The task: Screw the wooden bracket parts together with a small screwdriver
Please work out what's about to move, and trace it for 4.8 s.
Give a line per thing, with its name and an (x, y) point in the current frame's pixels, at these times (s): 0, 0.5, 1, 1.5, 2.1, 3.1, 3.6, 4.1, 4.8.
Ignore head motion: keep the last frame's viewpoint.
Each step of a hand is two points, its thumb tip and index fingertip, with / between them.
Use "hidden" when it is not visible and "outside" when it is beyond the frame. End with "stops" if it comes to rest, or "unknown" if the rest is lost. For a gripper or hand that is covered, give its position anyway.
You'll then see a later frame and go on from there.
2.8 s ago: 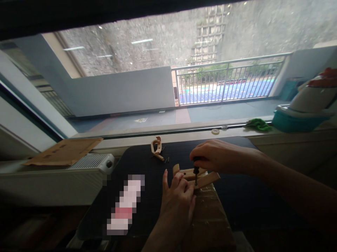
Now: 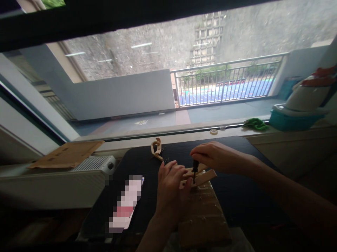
small black screwdriver: (195, 167) (191, 162) (194, 167) (194, 166) (195, 165) (194, 165) (194, 163) (195, 165) (192, 165)
left hand: (188, 178)/(190, 172) (190, 166)/(192, 149) (194, 162)/(194, 155) (196, 164)/(197, 155) (194, 162)/(197, 154) (197, 162)/(198, 152) (195, 161)/(196, 149) (197, 164)/(192, 158) (192, 163)/(188, 156)
right hand: (194, 157)/(193, 162) (238, 151)/(233, 153) (222, 164)/(217, 164) (222, 164)/(218, 164) (223, 164)/(218, 164) (223, 164)/(218, 164) (223, 164)/(218, 164) (223, 164)/(218, 164) (208, 179)/(204, 169)

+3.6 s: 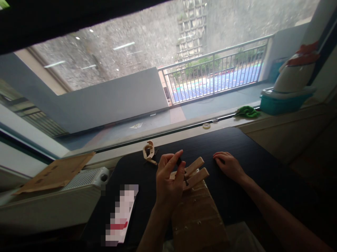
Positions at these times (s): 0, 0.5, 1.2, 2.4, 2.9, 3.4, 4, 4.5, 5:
left hand: (183, 164)/(183, 151) (186, 166)/(179, 161) (181, 166)/(175, 159) (181, 165)/(175, 158) (184, 165)/(179, 157) (183, 165)/(181, 157) (184, 164)/(182, 156) (186, 165)/(184, 156) (182, 164)/(182, 153)
right hand: (217, 159)/(213, 159) (217, 159)/(213, 159) (201, 179)/(197, 169) (197, 177)/(199, 174) stops

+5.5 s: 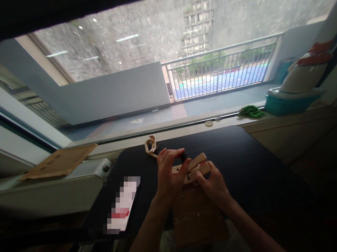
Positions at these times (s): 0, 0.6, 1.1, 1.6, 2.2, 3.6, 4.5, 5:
wooden bracket with two long slats: (191, 171) (191, 171) (191, 171) (191, 171) (190, 175) (188, 174) stops
left hand: (187, 160)/(185, 152) (188, 159)/(186, 152) (184, 159)/(186, 150) (186, 159)/(186, 148) (187, 167)/(186, 163) (176, 186)/(172, 173) (176, 186)/(175, 174) (172, 190)/(176, 178)
right hand: (199, 172)/(200, 169) (198, 172)/(200, 169) (198, 172)/(200, 169) (198, 172)/(199, 169) (185, 162)/(181, 166) (191, 162)/(192, 167) (188, 162)/(193, 166) (188, 163)/(191, 166)

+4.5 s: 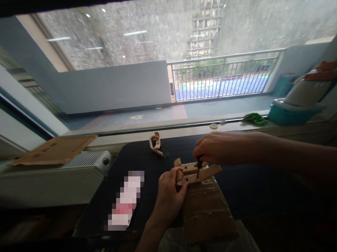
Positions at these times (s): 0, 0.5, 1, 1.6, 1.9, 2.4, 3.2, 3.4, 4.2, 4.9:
left hand: (184, 184)/(183, 171) (183, 187)/(187, 175) (197, 207)/(198, 189) (199, 204)/(197, 184) stops

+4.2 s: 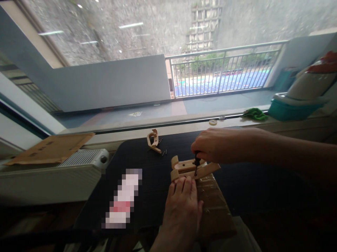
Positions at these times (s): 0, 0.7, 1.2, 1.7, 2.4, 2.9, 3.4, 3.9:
right hand: (200, 156)/(207, 160) (204, 155)/(207, 159) (202, 154)/(206, 158) (199, 155)/(203, 160) (203, 159)/(204, 163) (203, 159)/(204, 161) (203, 159)/(205, 163) (206, 159)/(207, 164)

